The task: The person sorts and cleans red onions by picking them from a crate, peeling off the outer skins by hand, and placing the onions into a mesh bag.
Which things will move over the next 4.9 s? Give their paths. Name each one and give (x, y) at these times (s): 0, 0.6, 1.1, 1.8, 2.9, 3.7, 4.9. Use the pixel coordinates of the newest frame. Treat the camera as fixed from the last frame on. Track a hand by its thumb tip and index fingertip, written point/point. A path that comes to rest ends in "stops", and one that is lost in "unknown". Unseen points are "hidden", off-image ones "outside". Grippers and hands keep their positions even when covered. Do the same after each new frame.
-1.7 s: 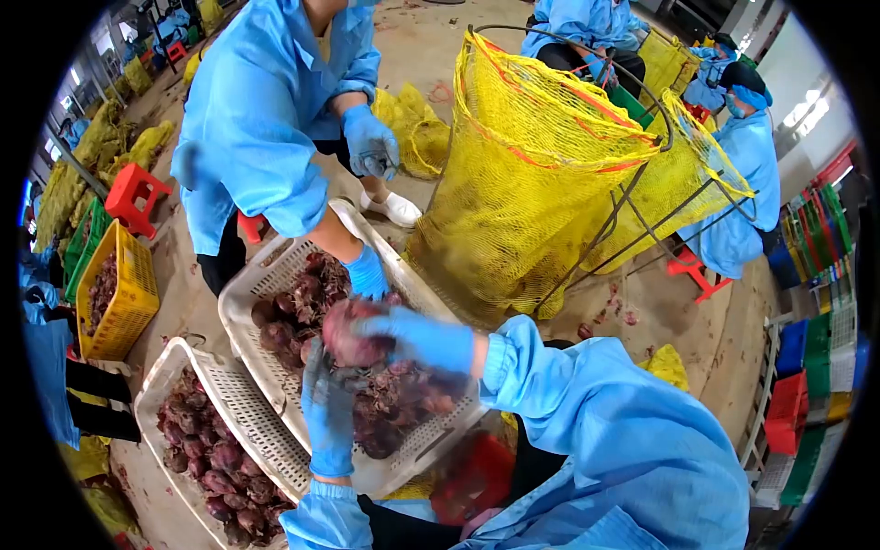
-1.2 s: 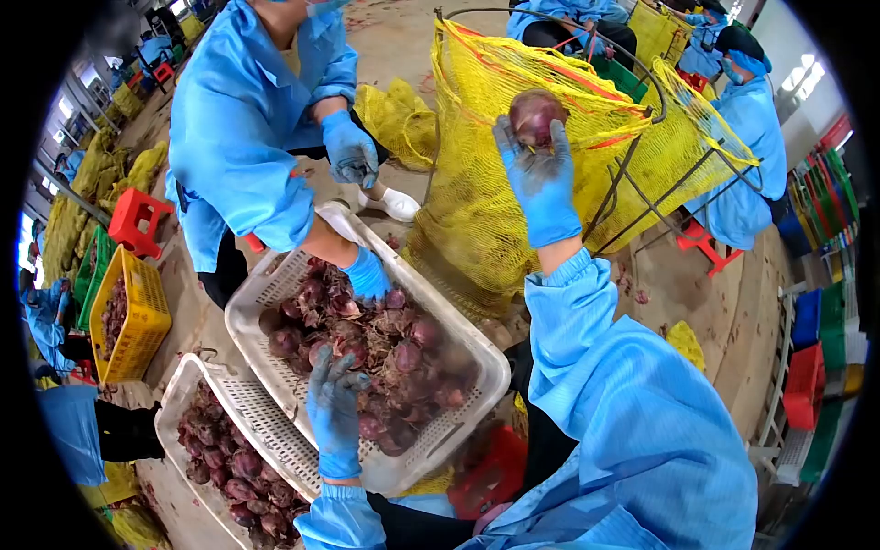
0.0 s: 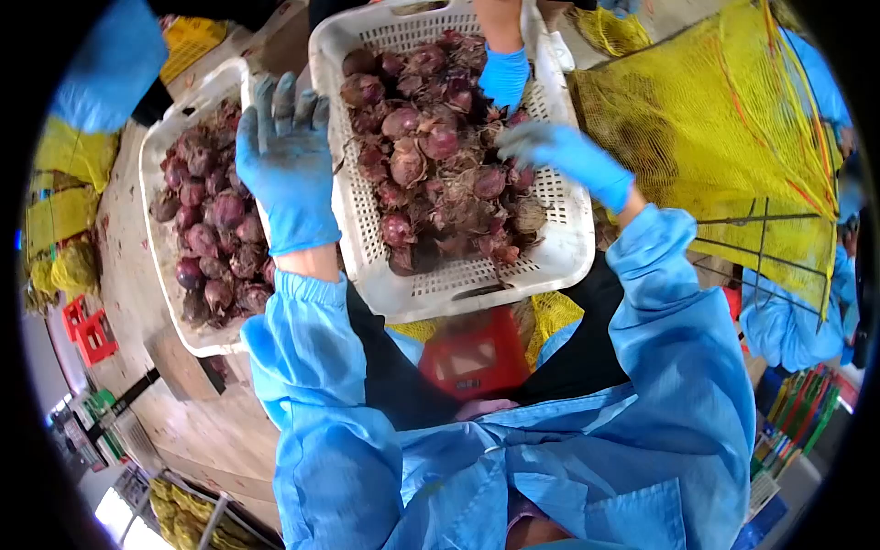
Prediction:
left hand: (247, 117)/(268, 82) (196, 153)/(207, 116) (145, 190)/(154, 132) (137, 189)/(149, 127) (134, 193)/(145, 117) (161, 156)/(187, 85) (146, 173)/(163, 102)
right hand: (524, 159)/(507, 141) (470, 224)/(450, 209) (315, 204)/(307, 194) (423, 253)/(434, 240) (396, 265)/(416, 251) (388, 278)/(379, 262) (398, 236)/(394, 218)

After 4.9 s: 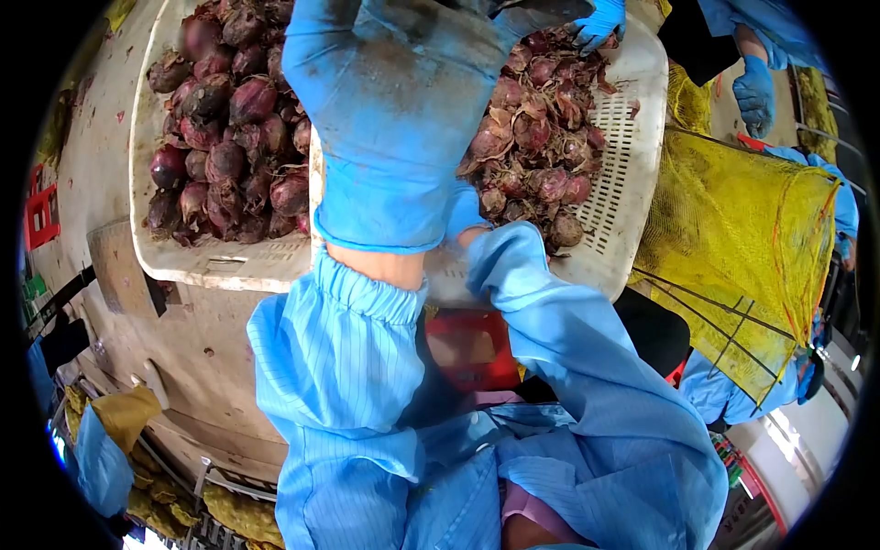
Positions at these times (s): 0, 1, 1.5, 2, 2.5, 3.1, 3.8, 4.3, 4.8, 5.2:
large glossy red onion: hidden (651, 215) (652, 243) (651, 238) (636, 247) (640, 262) (639, 256) (651, 201) (640, 229) (820, 279)
red onion with loose skin: (532, 131) (532, 131) (532, 131) (530, 129) (631, 156) (690, 213) (663, 207) (643, 249) (631, 291) (789, 309)
left hand: outside (652, 192)/(652, 176) (658, 209)/(657, 197) (653, 187)/(662, 199) (638, 226)/(630, 197) (660, 225)/(666, 208) (671, 223)/(660, 179) (661, 167)/(661, 131) (667, 191)/(668, 125) (697, 173)/(686, 117)
right hand: (434, 201)/(434, 180) (685, 234)/(675, 154) (683, 231)/(664, 180) (525, 149)/(542, 116) (624, 182)/(642, 127) (720, 255)/(706, 164) (688, 206)/(669, 176) (672, 214)/(653, 207) (665, 246)/(627, 235) (814, 304)/(806, 285)

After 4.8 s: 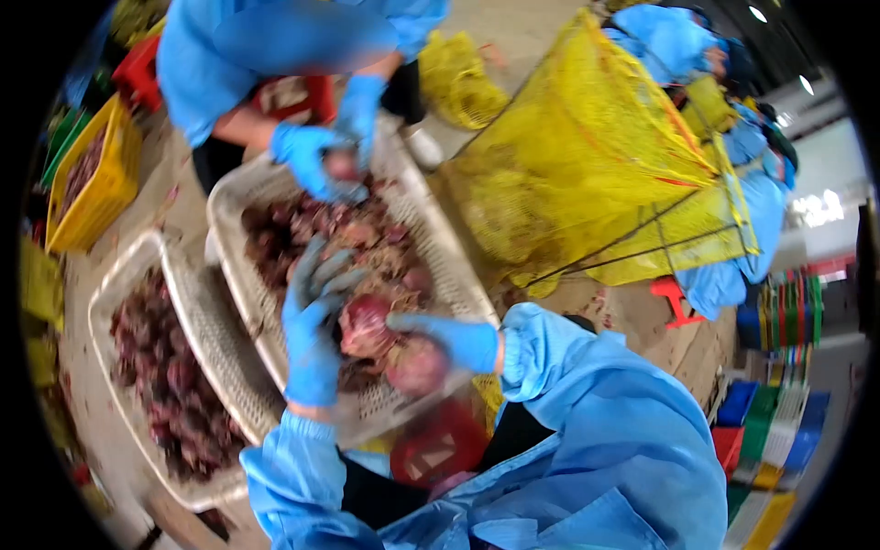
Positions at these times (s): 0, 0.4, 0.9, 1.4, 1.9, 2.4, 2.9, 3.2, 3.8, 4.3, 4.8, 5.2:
large glossy red onion: (369, 326) (622, 129) hidden hidden hidden hidden hidden hidden hidden hidden hidden hidden
red onion with loose skin: (415, 364) (629, 200) hidden hidden hidden hidden hidden hidden hidden hidden hidden hidden
purple-red onion: hidden hidden hidden (372, 307) (380, 298) (340, 289) (344, 288) (346, 292) (251, 334) hidden hidden hidden
brownish round onion: hidden (436, 316) (436, 316) (436, 316) (436, 316) (436, 316) (436, 316) (436, 316) (436, 316) (436, 316) (443, 314) (413, 320)
left hand: (331, 302)/(319, 244) (299, 294)/(302, 241) (258, 282)/(273, 237) (216, 284)/(223, 248) (208, 283)/(219, 246) (350, 285)/(354, 264) (363, 299)/(348, 259) (366, 301)/(349, 264) (225, 338)/(239, 320) (345, 325)/(338, 305) (448, 324)/(445, 296) (400, 318)/(415, 301)
right hand: (397, 318)/(373, 333) (648, 156)/(612, 158) (735, 99)/(722, 88) (412, 283)/(414, 269) (375, 309)/(389, 279) (367, 284)/(356, 245) (384, 281)/(362, 246) (385, 287)/(359, 249) (418, 235)/(397, 206) (505, 182)/(478, 163) (554, 176)/(528, 164) (524, 217)/(499, 197)

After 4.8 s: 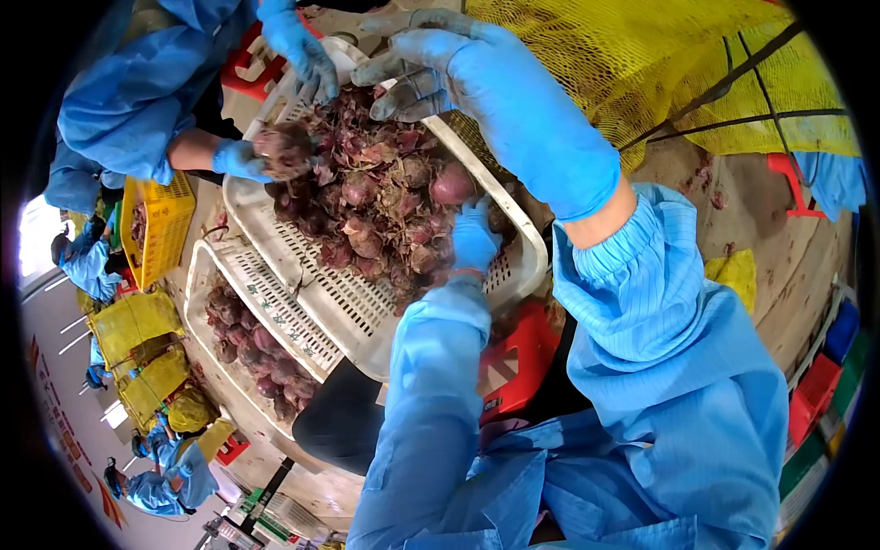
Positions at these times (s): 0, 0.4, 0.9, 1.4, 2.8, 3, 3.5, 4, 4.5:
brownish round onion: (492, 217) (434, 245) (381, 311) (379, 322) hidden hidden hidden hidden hidden
large dusty pink onion: hidden hidden hidden hidden (468, 251) (467, 253) (465, 251) (402, 285) (371, 304)
left hand: (496, 231)/(487, 198) (402, 255)/(427, 225) (353, 329)/(373, 281) (345, 333)/(367, 292) (492, 264)/(461, 241) (483, 266)/(460, 239) (474, 254)/(467, 241) (403, 329)/(357, 252) (355, 343)/(382, 297)
right hand: (410, 36)/(380, 37) (393, 136)/(366, 111) (393, 355)/(355, 312) (390, 349)/(351, 319) (332, 136)/(327, 120) (324, 139)/(315, 126) (305, 156)/(304, 140) (347, 251)/(332, 232) (359, 316)/(330, 275)

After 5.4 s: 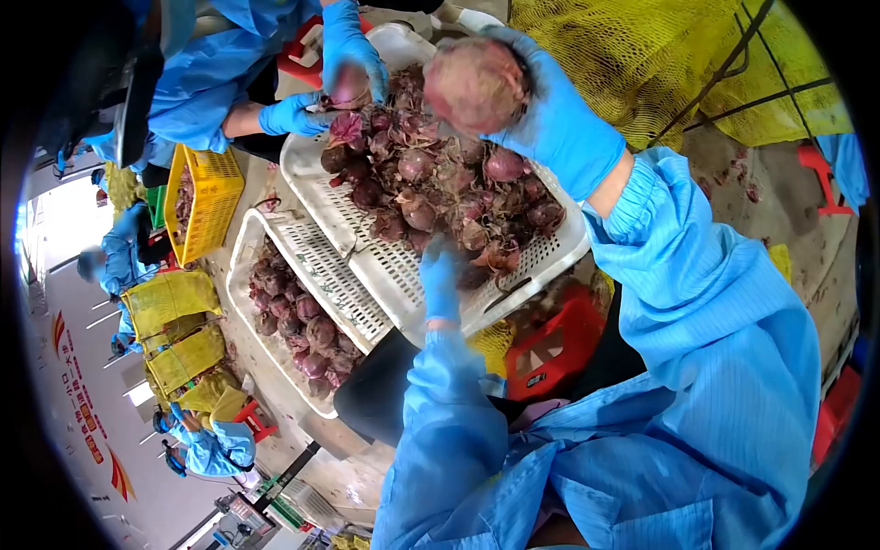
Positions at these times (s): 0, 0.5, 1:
large dusty pink onion: (476, 85) (471, 48) (463, 60)
papery pale red onion: (418, 212) (411, 196) (452, 227)
left hand: (444, 246)/(438, 233) (424, 201)/(402, 197) (421, 228)/(437, 204)
right hand: (496, 31)/(469, 30) (503, 8)/(468, 5) (482, 20)/(446, 15)

